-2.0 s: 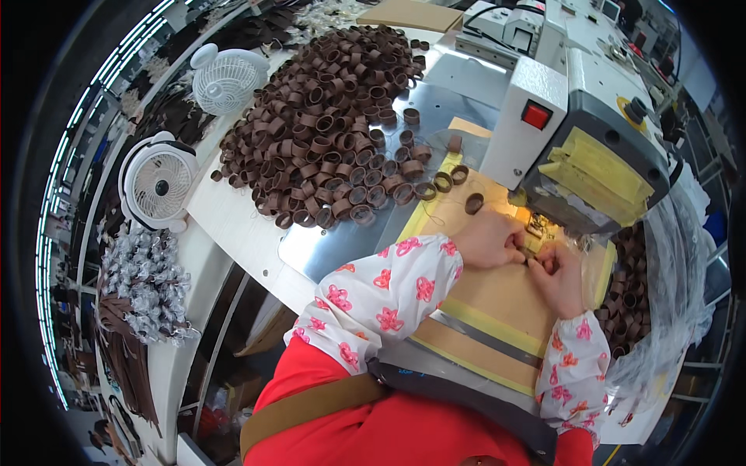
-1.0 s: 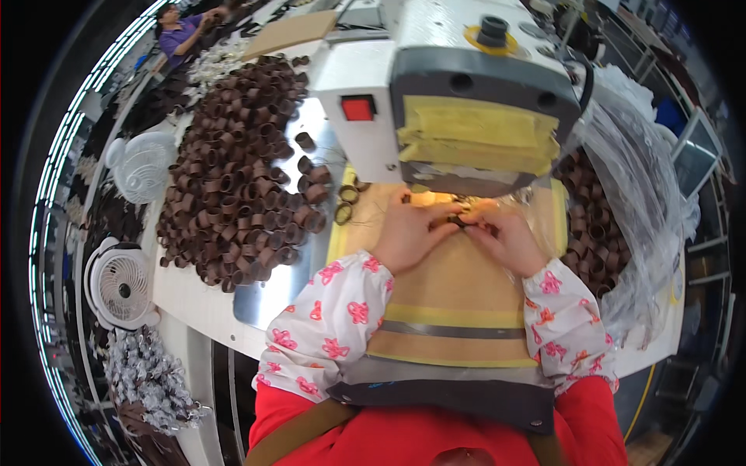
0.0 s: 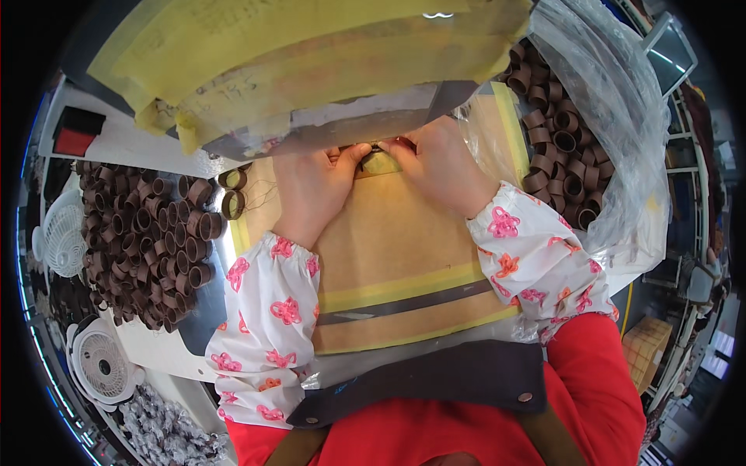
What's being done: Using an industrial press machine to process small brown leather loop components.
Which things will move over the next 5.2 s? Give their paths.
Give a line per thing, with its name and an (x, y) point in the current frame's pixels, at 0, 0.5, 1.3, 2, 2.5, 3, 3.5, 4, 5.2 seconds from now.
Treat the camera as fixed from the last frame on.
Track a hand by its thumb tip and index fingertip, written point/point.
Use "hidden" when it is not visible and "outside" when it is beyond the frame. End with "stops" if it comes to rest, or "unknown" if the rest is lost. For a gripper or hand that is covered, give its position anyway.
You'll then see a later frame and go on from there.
brown leather loop: (375, 148) (368, 141) (376, 137) (273, 200) (277, 172) stops
brown leather loop: hidden hidden hidden hidden (405, 154) (399, 162) (391, 165) (382, 155) (368, 141)
left hand: (365, 146)/(337, 165) (360, 143)/(332, 162) (364, 142)/(344, 150) (359, 164)/(347, 142) (360, 153)/(350, 148) (384, 177)/(375, 159) (388, 183)/(374, 163) (377, 172)/(365, 152) (368, 148)/(352, 138)
right hand: (390, 141)/(399, 139) (382, 141)/(387, 138) (388, 143)/(392, 135) (517, 78)/(513, 69) (409, 153)/(402, 144) (403, 159)/(395, 146) (398, 163)/(394, 150) (395, 168)/(394, 144) (390, 143)/(397, 139)

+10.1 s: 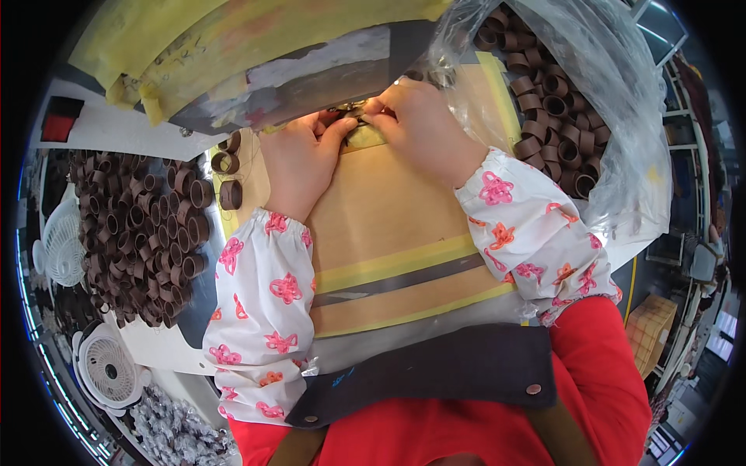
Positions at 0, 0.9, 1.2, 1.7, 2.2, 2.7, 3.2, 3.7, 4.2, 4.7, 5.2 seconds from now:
brown leather loop: (356, 115) (285, 171) (256, 148) stops
brown leather loop: hidden hidden (455, 83) (373, 132) (350, 131) (352, 121) (353, 125) (352, 119) stops
left hand: (350, 121)/(333, 122) (292, 166)/(286, 146) (339, 137)/(321, 108) (353, 146)/(339, 134) (349, 146)/(341, 128) (350, 129)/(334, 121) (349, 137)/(335, 128) (354, 126)/(335, 120) (353, 122)/(334, 117) (351, 125)/(335, 122) (345, 126)/(327, 126)
right hand: (371, 115)/(373, 111) (457, 33)/(465, 26) (462, 78)/(446, 70) (387, 126)/(384, 111) (374, 142)/(368, 126) (373, 131)/(377, 126) (371, 134)/(379, 128) (375, 123)/(381, 120) (374, 117)/(377, 114) (377, 115)/(384, 114) (369, 118)/(376, 118)

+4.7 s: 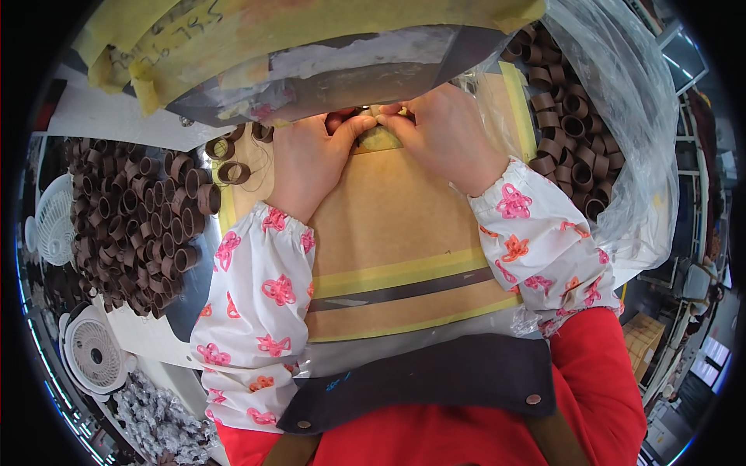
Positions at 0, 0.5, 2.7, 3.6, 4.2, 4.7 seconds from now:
brown leather loop: (371, 113) (367, 114) (374, 120) (361, 116) (355, 133) (319, 136)
left hand: (364, 122)/(347, 118) (358, 123)/(339, 121) (354, 124)/(328, 138) (351, 120)/(334, 118) (337, 147)/(316, 158) (290, 164)/(285, 142)
right hand: (394, 115)/(402, 116) (385, 118)/(393, 119) (390, 117)/(398, 114) (379, 115)/(383, 110) (361, 145)/(374, 132) (506, 45)/(500, 35)

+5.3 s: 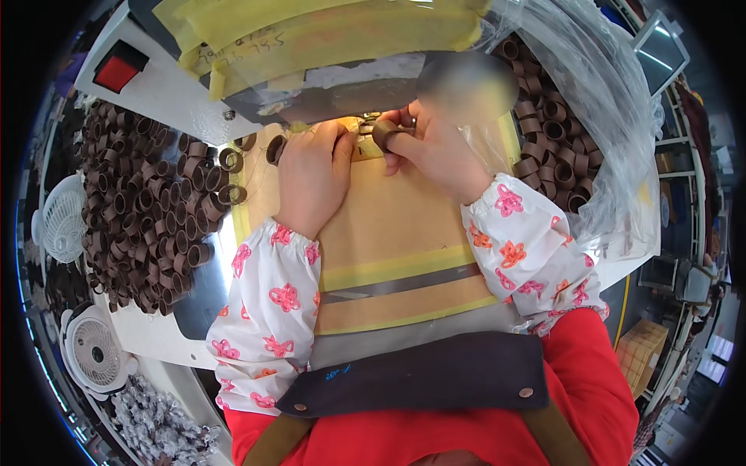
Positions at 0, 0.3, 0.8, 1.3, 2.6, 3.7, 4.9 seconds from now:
brown leather loop: (386, 134) (399, 132) (371, 156) (372, 139) (368, 123) (368, 167) (367, 128)
left hand: (350, 136)/(342, 129) (379, 157)/(366, 141) (360, 163)/(358, 155) (367, 155)/(355, 137) (363, 132)/(347, 130) (366, 172)/(345, 163) (361, 142)/(348, 132)
right hand: (382, 138)/(384, 130) (388, 126)/(391, 120) (388, 164)/(387, 153) (381, 149)/(381, 133) (382, 127)/(387, 120) (384, 172)/(392, 161) (383, 136)/(390, 131)

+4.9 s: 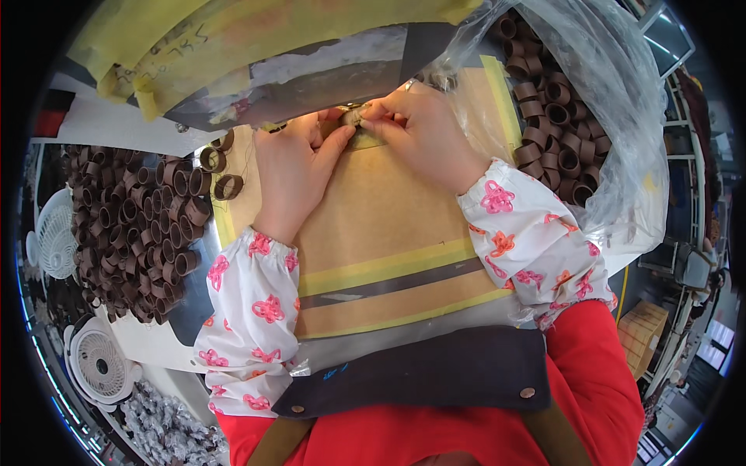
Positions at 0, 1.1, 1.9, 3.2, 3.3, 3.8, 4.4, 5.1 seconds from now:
brown leather loop: hidden hidden (262, 147) (220, 142) stops
brown leather loop: (353, 118) (348, 114) (352, 130) (254, 144) stops
brown leather loop: hidden hidden hidden (365, 123) (360, 144) (358, 126) (356, 114) (351, 111)
left hand: (349, 131)/(335, 121) (338, 119)/(323, 118) (325, 141)/(307, 154) (354, 140)/(348, 133) (346, 153)/(343, 148) (357, 136)/(341, 119) (349, 122)/(332, 116) (339, 120)/(326, 120)
right hand: (373, 125)/(381, 119) (363, 113)/(367, 108) (355, 141)/(364, 130) (378, 121)/(371, 112) (373, 140)/(362, 128) (373, 134)/(377, 125) (374, 116)/(379, 113) (371, 112)/(378, 111)

